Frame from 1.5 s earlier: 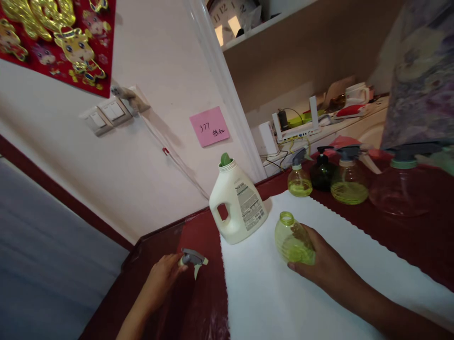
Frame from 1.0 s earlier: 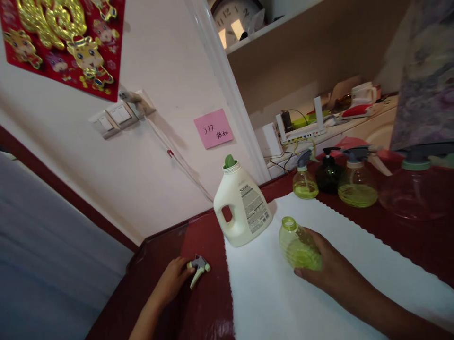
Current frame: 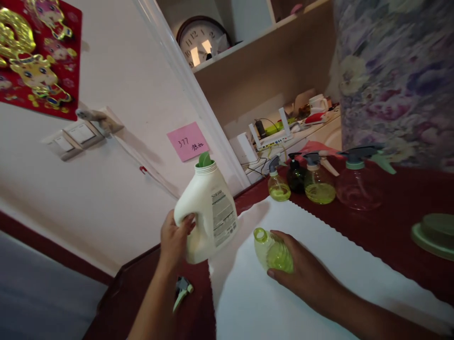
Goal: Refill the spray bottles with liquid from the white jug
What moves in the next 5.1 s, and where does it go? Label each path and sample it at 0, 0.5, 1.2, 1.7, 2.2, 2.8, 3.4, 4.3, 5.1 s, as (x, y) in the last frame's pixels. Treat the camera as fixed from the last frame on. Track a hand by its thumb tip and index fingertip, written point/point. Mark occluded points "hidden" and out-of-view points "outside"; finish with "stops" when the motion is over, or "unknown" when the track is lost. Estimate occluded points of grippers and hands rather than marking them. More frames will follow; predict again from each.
white jug with green spout: (208, 212) (174, 266) (171, 266) (175, 253) (175, 250) (177, 246) stops
ribbed yellow-green bottle: (273, 252) (268, 239) stops
left hand: (194, 214)/(189, 215) (154, 259)/(157, 229) (177, 285)/(186, 238) (184, 267)/(194, 231) (175, 272)/(192, 231) (172, 269)/(199, 230) (169, 267)/(196, 232) (169, 276)/(198, 230) (172, 275)/(197, 230)
right hand: (274, 269)/(271, 234) (264, 255)/(264, 226) stops

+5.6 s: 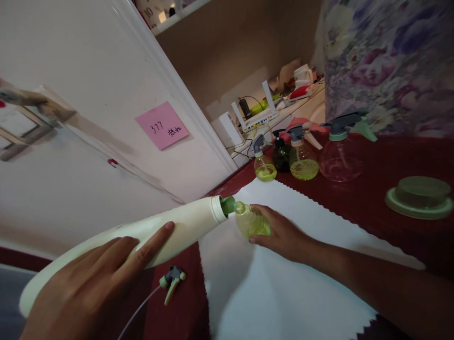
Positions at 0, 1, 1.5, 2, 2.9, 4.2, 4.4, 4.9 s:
left hand: (145, 277)/(169, 224) (140, 274)/(168, 225) (139, 271)/(168, 225) (140, 272)/(168, 225) (138, 271)/(165, 226) (132, 270)/(168, 226) (128, 270)/(167, 226) (139, 275)/(168, 227)

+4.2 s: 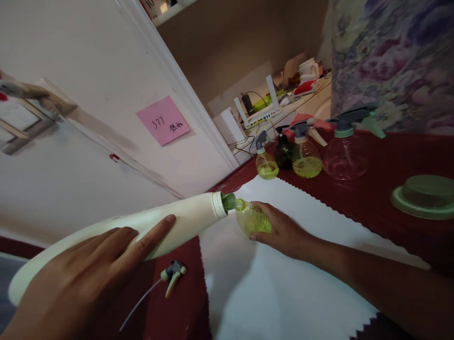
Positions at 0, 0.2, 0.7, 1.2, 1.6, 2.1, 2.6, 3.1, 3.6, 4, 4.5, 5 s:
white jug with green spout: (131, 239) (130, 239) (126, 241) (126, 240) (128, 240) (129, 239) (134, 243) (165, 241) (187, 215) (205, 215) (204, 215) (204, 211)
left hand: (131, 263)/(168, 220) (128, 263)/(166, 220) (138, 267)/(168, 221) (132, 268)/(165, 223) (138, 266)/(166, 223) (129, 267)/(165, 223) (145, 265)/(166, 222) (158, 240)/(166, 213) (175, 216)/(161, 198) (194, 219)/(180, 208) (195, 225)/(174, 213) (160, 255)/(148, 242)

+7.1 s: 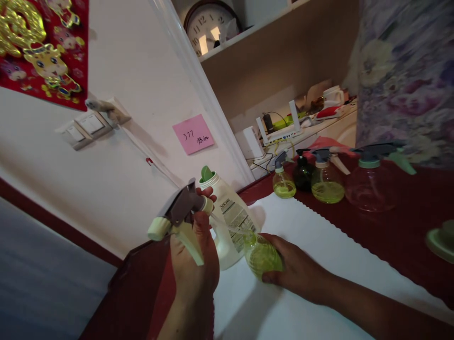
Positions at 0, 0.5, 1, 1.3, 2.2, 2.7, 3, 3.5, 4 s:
ribbed yellow-green bottle: (264, 257) (262, 255) (266, 257) (265, 256) (264, 273) (260, 276) (255, 273) (262, 270) (255, 278)
grey and pale green spray head with tube: (182, 212) (228, 225) (241, 233) (240, 233) (255, 237) (241, 242) (239, 242) (244, 239) (242, 242)
left hand: (201, 208)/(198, 191) (239, 224)/(238, 214) (254, 235)/(248, 226) (252, 234)/(248, 226) (258, 244)/(252, 224) (264, 254)/(248, 228) (265, 254)/(252, 237) (263, 243)/(256, 234) (264, 254)/(254, 236)
right hand: (266, 277)/(257, 237) (266, 277)/(254, 237) (266, 278)/(255, 240) (267, 277)/(255, 241) (260, 241)/(233, 230) (242, 248)/(236, 242) (237, 248)/(239, 244) (242, 243)/(244, 242) (242, 243)/(243, 244)

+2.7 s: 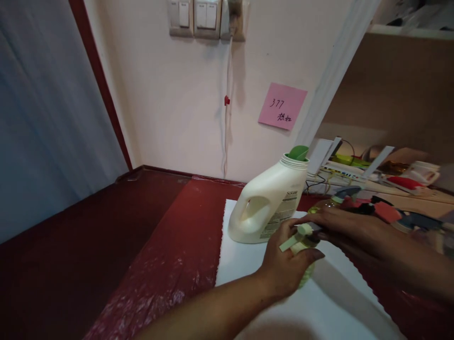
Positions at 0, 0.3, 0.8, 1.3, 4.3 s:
left hand: (327, 258)/(308, 223) (341, 260)/(312, 234) (333, 249)/(312, 234) (346, 260)/(313, 234) (340, 250)/(323, 229)
right hand: (312, 238)/(294, 227) (315, 235)/(299, 231) (317, 235)/(303, 233) (323, 235)/(304, 234) (320, 228)/(305, 226)

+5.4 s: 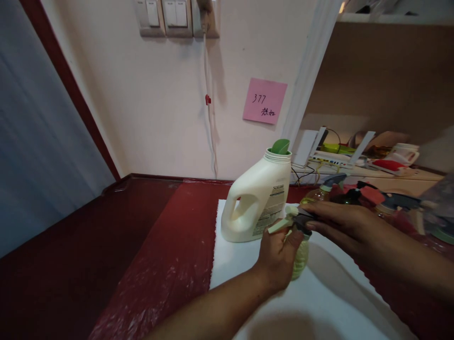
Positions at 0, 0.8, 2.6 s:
left hand: (305, 229)/(315, 224) (322, 240)/(303, 220) (293, 224)/(287, 219)

